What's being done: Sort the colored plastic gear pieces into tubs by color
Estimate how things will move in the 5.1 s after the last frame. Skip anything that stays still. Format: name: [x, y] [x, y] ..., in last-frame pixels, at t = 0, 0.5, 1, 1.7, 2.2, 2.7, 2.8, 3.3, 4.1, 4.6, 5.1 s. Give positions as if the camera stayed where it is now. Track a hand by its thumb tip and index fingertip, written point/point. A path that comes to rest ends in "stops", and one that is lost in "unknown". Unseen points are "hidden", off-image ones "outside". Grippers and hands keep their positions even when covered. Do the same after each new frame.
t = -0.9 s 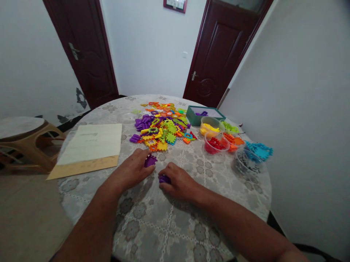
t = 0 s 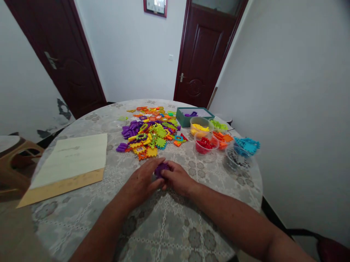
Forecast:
purple flat gear piece: [161, 170] [167, 166] [165, 168] [185, 131] [185, 114] hidden hidden hidden hidden hidden hidden
purple ribbed tube piece: [164, 172] [169, 169] [166, 170] [184, 134] hidden hidden hidden hidden hidden hidden hidden
bunch of mixed-color gear pieces: [151, 142] [151, 142] [151, 142] [151, 142] [151, 142] [151, 142] [151, 142] [151, 142] [157, 146] [160, 161] [163, 164]
lime green square gear plate: hidden hidden hidden hidden hidden hidden hidden hidden hidden [168, 169] [176, 181]
left hand: [162, 178]/[165, 161] [160, 172]/[161, 159] [160, 171]/[161, 159] [153, 170]/[155, 162] [150, 169]/[153, 163] [139, 161]/[140, 155] [134, 158]/[135, 151] [127, 147]/[121, 140] [153, 148]/[147, 141] [161, 168]/[156, 157] [174, 197]/[171, 168]
right hand: [158, 172]/[159, 166] [163, 173]/[164, 165] [161, 175]/[161, 165] [188, 137]/[184, 135] [186, 116]/[184, 112] [177, 133]/[176, 130] [178, 133]/[177, 130] [179, 133]/[179, 131] [165, 141]/[164, 141] [168, 161]/[165, 156] [176, 155]/[174, 151]

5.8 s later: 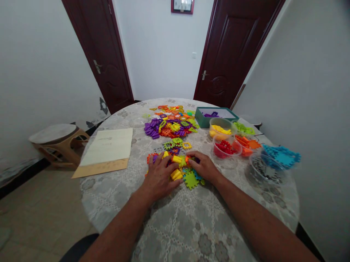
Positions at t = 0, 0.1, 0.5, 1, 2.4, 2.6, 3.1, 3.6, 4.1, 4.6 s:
small purple piece: hidden hidden hidden [198, 159] [174, 162] [171, 161] [169, 159] [169, 159] [167, 158] [170, 158]
orange ribbed tube piece: [187, 159] [187, 159] [187, 159] [187, 159] [188, 161] [187, 161] [188, 161] [192, 152] [198, 148] [218, 138]
left hand: [179, 179]/[179, 167] [178, 174]/[178, 168] [175, 176]/[172, 161] [174, 173]/[172, 160] [174, 162]/[174, 164] [171, 159]/[171, 162] [172, 162]/[172, 159] [172, 160]/[172, 159] stops
right hand: [191, 160]/[186, 155] [193, 158]/[189, 153] [194, 152]/[192, 148] [197, 161]/[194, 157] [188, 162]/[183, 156] [190, 163]/[188, 159] [191, 162]/[189, 159] [195, 156]/[193, 150] [200, 149]/[199, 148] [221, 141]/[219, 138]

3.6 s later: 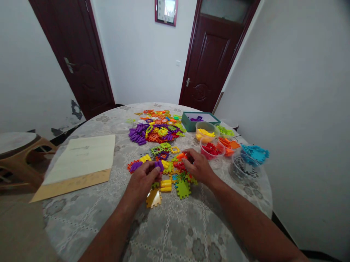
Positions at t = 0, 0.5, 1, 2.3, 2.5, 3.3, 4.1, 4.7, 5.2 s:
small purple piece: [159, 166] [156, 165] [159, 165] [180, 152] [196, 117] hidden hidden hidden hidden
orange ribbed tube piece: [182, 156] [187, 152] [205, 141] hidden hidden hidden hidden hidden hidden
red gear piece: [179, 166] [179, 166] [179, 166] [179, 166] [179, 166] [179, 167] [208, 140] hidden hidden
left hand: [162, 167]/[161, 166] [159, 164]/[161, 166] [161, 165]/[161, 164] [156, 169]/[157, 168] [142, 166]/[143, 163] [138, 179]/[143, 166] [138, 170]/[141, 165] [138, 170]/[139, 164] [136, 167]/[139, 164]
right hand: [184, 160]/[182, 154] [189, 153]/[188, 151] [208, 143]/[206, 141] [182, 153]/[179, 154] [198, 120]/[197, 116] [185, 166]/[183, 163] [211, 142]/[209, 140] [183, 165]/[186, 164] [184, 165]/[187, 164]

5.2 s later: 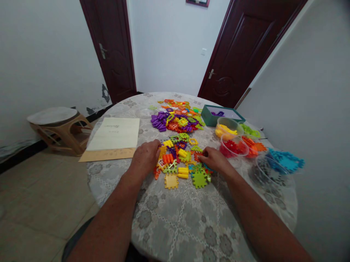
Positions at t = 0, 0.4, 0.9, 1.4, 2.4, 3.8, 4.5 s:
red-orange gear frame: [199, 157] [202, 151] [216, 138] hidden hidden hidden hidden
blue gear frame: [210, 165] [210, 165] [210, 165] [210, 165] [208, 148] [187, 153] [186, 150]
lime green open gear piece: hidden hidden hidden hidden hidden [173, 146] [181, 161]
yellow gear plate: [161, 151] [156, 151] [154, 150] [156, 151] [159, 151] hidden [153, 151]
left hand: [158, 150]/[160, 148] [153, 148]/[154, 144] [155, 152]/[155, 147] [157, 154]/[158, 148] [167, 150]/[168, 145] [172, 151]/[172, 145] [172, 156]/[181, 155]
right hand: [200, 157]/[203, 156] [203, 149]/[203, 149] [221, 138]/[217, 133] [223, 146]/[219, 141] [202, 154]/[205, 154] [188, 154]/[186, 151] [186, 156]/[185, 152]

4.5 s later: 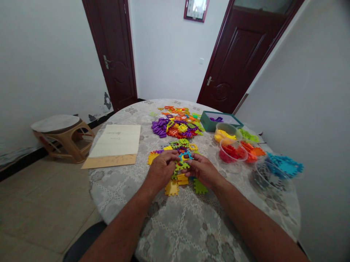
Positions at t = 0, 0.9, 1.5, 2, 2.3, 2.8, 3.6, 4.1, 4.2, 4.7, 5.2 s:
blue gear frame: [186, 156] [194, 153] [285, 156] hidden hidden hidden hidden hidden hidden hidden hidden
lime green open gear piece: [181, 167] [175, 162] [175, 159] [176, 162] [177, 162] [192, 168] hidden hidden hidden hidden hidden
orange ribbed tube piece: [204, 169] [204, 169] [204, 169] [204, 169] [204, 169] [204, 169] [204, 169] [204, 169] [203, 169] [216, 158] [260, 142]
left hand: [173, 162]/[181, 161] [178, 159]/[175, 153] [176, 158]/[174, 153] [179, 161]/[176, 155] [181, 162]/[180, 158] [186, 166]/[183, 165] [163, 150]/[161, 150] [164, 155]/[164, 153] stops
right hand: [186, 161]/[185, 158] [195, 155]/[193, 149] [289, 155]/[289, 152] [280, 155]/[273, 152] [216, 166]/[211, 163] [198, 171]/[193, 168] [259, 131]/[256, 129] [207, 169]/[201, 161] [205, 171]/[200, 164] [218, 160]/[214, 158] [260, 142]/[259, 143]

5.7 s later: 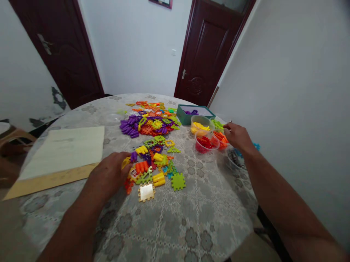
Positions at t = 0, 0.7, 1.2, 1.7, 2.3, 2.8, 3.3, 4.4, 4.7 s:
lime green square gear plate: [178, 181] [177, 175] [182, 158] [180, 154] [178, 156] [181, 153] [155, 164] [166, 162] [164, 163]
left hand: [131, 164]/[131, 157] [132, 189]/[135, 164] [145, 181]/[149, 165] [147, 178]/[152, 164] [142, 172]/[149, 164] [149, 170]/[151, 159] [152, 169]/[153, 165] [153, 167]/[151, 161] [158, 167]/[156, 164]
right hand: [224, 130]/[221, 129] [177, 184]/[171, 168] [185, 157]/[182, 152] [182, 155]/[184, 150] [181, 156]/[181, 152] [177, 157]/[179, 150] [167, 167]/[163, 160] [172, 164]/[170, 167] [168, 165]/[169, 167]

